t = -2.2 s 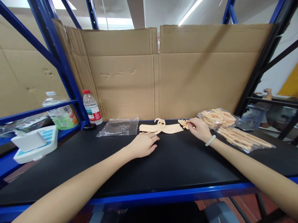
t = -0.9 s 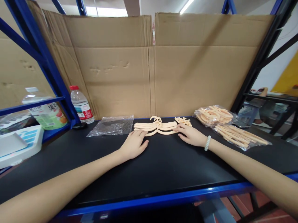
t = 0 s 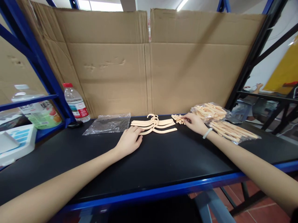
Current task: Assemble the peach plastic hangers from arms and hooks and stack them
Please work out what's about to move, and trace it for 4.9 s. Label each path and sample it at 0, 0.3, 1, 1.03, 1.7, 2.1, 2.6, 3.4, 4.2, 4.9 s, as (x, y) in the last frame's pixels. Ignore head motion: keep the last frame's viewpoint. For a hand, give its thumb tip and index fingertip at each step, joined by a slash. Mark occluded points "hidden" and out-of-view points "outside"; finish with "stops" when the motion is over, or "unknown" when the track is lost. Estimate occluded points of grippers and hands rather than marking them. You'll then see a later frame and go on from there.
peach hanger extension arm: hidden hidden (182, 115) (183, 115) (179, 118) (175, 117) (179, 118) (181, 123) (181, 124) (183, 120)
left hand: (140, 136)/(144, 132) (140, 136)/(144, 133) (141, 135)/(143, 136) (141, 135)/(142, 136) (140, 132)/(140, 134) (140, 134)/(140, 135) (138, 135)/(137, 136) (140, 135)/(141, 133) stops
right hand: (185, 120)/(181, 119) (185, 119)/(182, 118) (186, 113)/(182, 113) (186, 113)/(183, 113) (183, 123)/(183, 116) (181, 126)/(179, 121) (175, 129)/(177, 128) (174, 130)/(176, 132) (174, 132)/(177, 132) (172, 130)/(177, 129)

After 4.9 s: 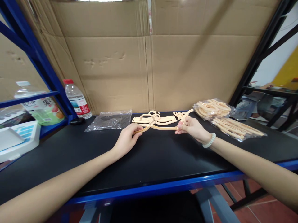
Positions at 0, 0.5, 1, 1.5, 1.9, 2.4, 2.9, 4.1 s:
peach hanger body with hook: (151, 125) (151, 123) (147, 117) (150, 130) (152, 135) stops
peach hanger extension arm: (185, 116) (187, 115) (188, 113) (185, 121) (188, 133) (189, 134) stops
left hand: (141, 132)/(142, 131) (140, 133)/(143, 131) (140, 129)/(142, 126) (136, 135)/(139, 135) (137, 138)/(138, 141) (131, 139)/(130, 142) (126, 143)/(126, 144) (131, 140)/(130, 141)
right hand: (174, 127)/(179, 125) (174, 125)/(180, 124) (179, 118)/(179, 119) (186, 121)/(185, 120) (190, 135)/(190, 133) (191, 135)/(193, 134) (191, 135)/(194, 134) (186, 126)/(189, 128)

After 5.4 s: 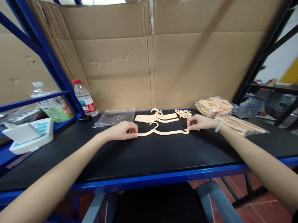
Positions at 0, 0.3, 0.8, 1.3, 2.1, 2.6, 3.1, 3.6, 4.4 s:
peach hanger body with hook: (157, 120) (157, 120) (157, 120) (156, 119) (156, 110) (152, 109) (153, 109) (152, 109) (155, 114)
peach hanger extension arm: hidden hidden hidden hidden hidden hidden (185, 115) (189, 109) (188, 108)
left hand: (138, 136)/(135, 137) (139, 134)/(136, 135) (139, 123)/(140, 121) (137, 124)/(139, 122) (141, 122)/(142, 120) (139, 122)/(139, 122) (139, 122)/(140, 122) (139, 123)/(139, 122) (139, 125)/(140, 124)
right hand: (187, 130)/(191, 130) (185, 124)/(189, 125) (182, 119)/(181, 119) (178, 121)/(175, 120) (180, 119)/(181, 120) (186, 117)/(183, 113) (183, 116)/(181, 117) (192, 104)/(191, 107) (182, 118)/(183, 116)

